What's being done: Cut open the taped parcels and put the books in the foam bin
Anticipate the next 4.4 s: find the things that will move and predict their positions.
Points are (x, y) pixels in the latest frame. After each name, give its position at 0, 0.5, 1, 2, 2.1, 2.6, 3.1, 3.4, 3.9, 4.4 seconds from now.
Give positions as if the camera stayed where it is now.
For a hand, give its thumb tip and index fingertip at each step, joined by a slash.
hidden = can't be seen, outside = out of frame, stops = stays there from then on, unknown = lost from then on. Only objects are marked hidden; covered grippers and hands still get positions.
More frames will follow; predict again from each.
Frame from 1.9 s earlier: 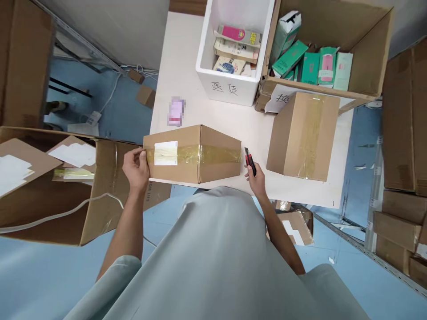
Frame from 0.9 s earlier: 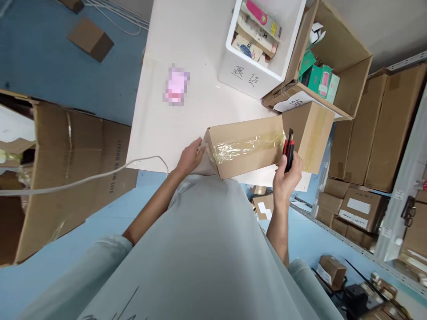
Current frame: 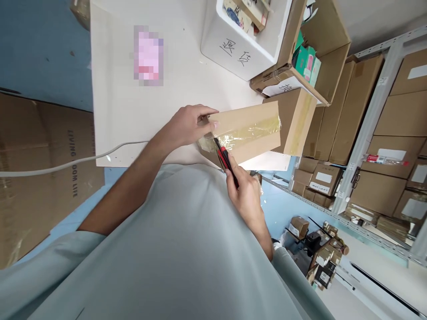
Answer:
long taped cardboard parcel: (243, 133) (243, 137) (246, 137) (257, 138) (259, 139) (258, 136) (262, 139) (249, 134) (248, 134) (244, 133)
red and black utility knife: (225, 160) (220, 159) (219, 160) (280, 144) (280, 146) (277, 147) (278, 149) (282, 153) (282, 148) (284, 140)
left hand: (218, 127)/(222, 118) (217, 129)/(222, 121) (220, 125)/(221, 116) (234, 148)/(221, 120) (236, 147)/(225, 119) (235, 141)/(222, 102) (250, 131)/(266, 112) (277, 143)/(277, 141) stops
right hand: (229, 173)/(226, 151) (229, 184)/(223, 156) (232, 186)/(220, 161) (280, 150)/(276, 144) (281, 152)/(275, 146) (278, 153)/(273, 147) (278, 155)/(274, 148) (281, 158)/(281, 148) (282, 155)/(283, 142) (279, 152)/(284, 138)

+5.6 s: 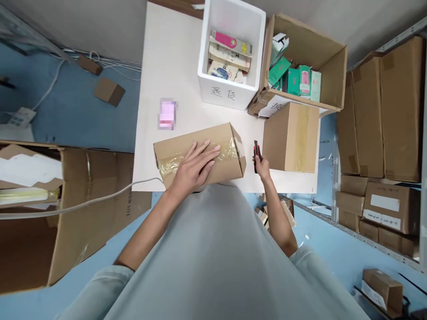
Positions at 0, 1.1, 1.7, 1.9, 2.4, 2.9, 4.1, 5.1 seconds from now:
long taped cardboard parcel: (199, 156) (214, 161) (209, 163) (207, 163) (205, 162) (211, 160) (209, 163) (198, 162)
red and black utility knife: (257, 156) (266, 169) (201, 171) (191, 168) (191, 167) (243, 165) (268, 165) (269, 159)
left hand: (212, 161)/(221, 152) (185, 174)/(176, 156) (176, 172)/(179, 162) (176, 172)/(179, 162) (177, 171)/(180, 161) (178, 169)/(178, 160) (189, 156)/(178, 159) (167, 152)/(153, 158)
right hand: (254, 151)/(255, 157) (265, 171)/(264, 173) (202, 175)/(202, 165) (196, 173)/(194, 163) (208, 172)/(195, 162) (261, 171)/(248, 163) (278, 167)/(270, 161) unknown

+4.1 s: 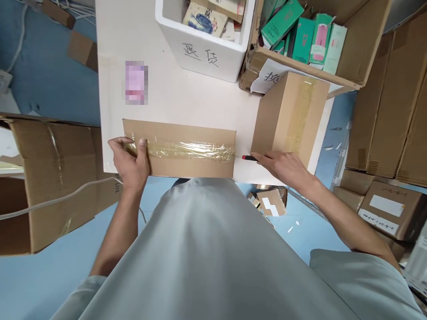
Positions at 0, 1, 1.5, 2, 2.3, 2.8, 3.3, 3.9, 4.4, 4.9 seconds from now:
long taped cardboard parcel: (180, 149) (163, 149) (189, 145) (189, 149) (166, 157) (151, 158) (146, 158) (149, 162) (163, 144) (165, 147)
red and black utility knife: (250, 158) (250, 152) (250, 149) (218, 147) (202, 158) (99, 183) (97, 171) (173, 179) (226, 167) (231, 170)
left hand: (146, 141)/(130, 144) (104, 136)/(98, 142) (133, 142)/(137, 139) (162, 151)/(165, 147) (116, 136)/(131, 126) (116, 139)/(129, 133) (115, 141)/(126, 135) (107, 143)/(115, 126) (137, 149)/(108, 110) (211, 151)/(217, 141)

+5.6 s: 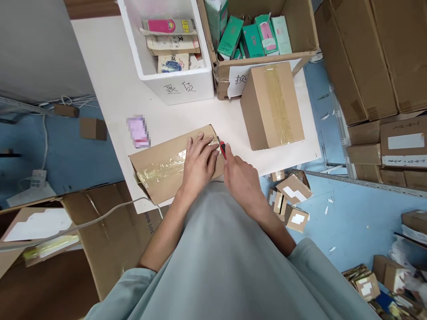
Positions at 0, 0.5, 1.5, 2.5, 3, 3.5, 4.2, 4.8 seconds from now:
long taped cardboard parcel: (177, 164) (176, 164) (176, 167) (174, 163) (177, 162) (158, 171) (199, 150) (188, 159)
red and black utility knife: (223, 149) (222, 154) (223, 149) (281, 126) (273, 135) stops
left hand: (216, 152)/(220, 147) (216, 152)/(219, 151) (217, 154)/(220, 152) (185, 157)/(187, 150) (146, 175)/(125, 169) (103, 191)/(99, 187) (158, 164)/(161, 162) (135, 176)/(155, 177)
right hand: (228, 164)/(224, 144) (227, 174)/(226, 153) (230, 169)/(227, 148) (281, 140)/(288, 127) (251, 132)/(257, 121) (222, 149)/(221, 154) (248, 146)/(248, 142) (247, 149)/(242, 160)

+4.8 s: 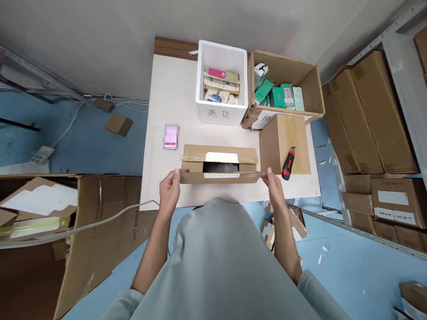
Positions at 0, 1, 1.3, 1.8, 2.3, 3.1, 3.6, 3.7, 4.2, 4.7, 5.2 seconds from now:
long taped cardboard parcel: (220, 165) (218, 164) (219, 163) (218, 166) (218, 163) (210, 167) (209, 166) (210, 166) (210, 169) (207, 175) (207, 175)
blue and cream books with plastic wrap: hidden (221, 170) (221, 170) (221, 170) (221, 170) (220, 170) (221, 172) (222, 172) (221, 170) (211, 162) (224, 158)
left hand: (177, 169)/(185, 175) (193, 185)/(175, 169) (191, 188)/(179, 167) (210, 180)/(211, 169) (182, 178)/(185, 162) (213, 175)/(211, 162) unknown
right hand: (268, 168)/(260, 177) (246, 140)/(249, 141) (251, 142)/(253, 140) (234, 178)/(233, 166) (248, 187)/(255, 163) (244, 188)/(246, 163) (242, 187)/(245, 163) (242, 187)/(245, 163) (244, 188)/(245, 165) (240, 175)/(249, 161) (229, 173)/(238, 156)

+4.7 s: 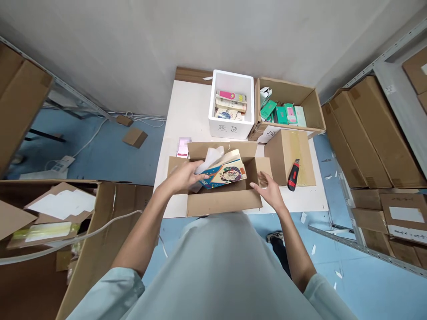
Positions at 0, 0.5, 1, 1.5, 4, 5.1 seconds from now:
long taped cardboard parcel: (220, 180) (220, 180) (220, 180) (220, 180) (236, 143) (237, 140)
blue and cream books with plastic wrap: (222, 171) (236, 166) (241, 178) (225, 174) (181, 187) (175, 190)
left hand: (210, 176)/(206, 174) (221, 177)/(217, 169) (222, 182)/(221, 176) (212, 185)/(202, 183) (212, 164)/(207, 155) (177, 201)/(173, 191)
right hand: (249, 184)/(256, 171) (241, 178)/(248, 165) (249, 186)/(252, 175) unknown

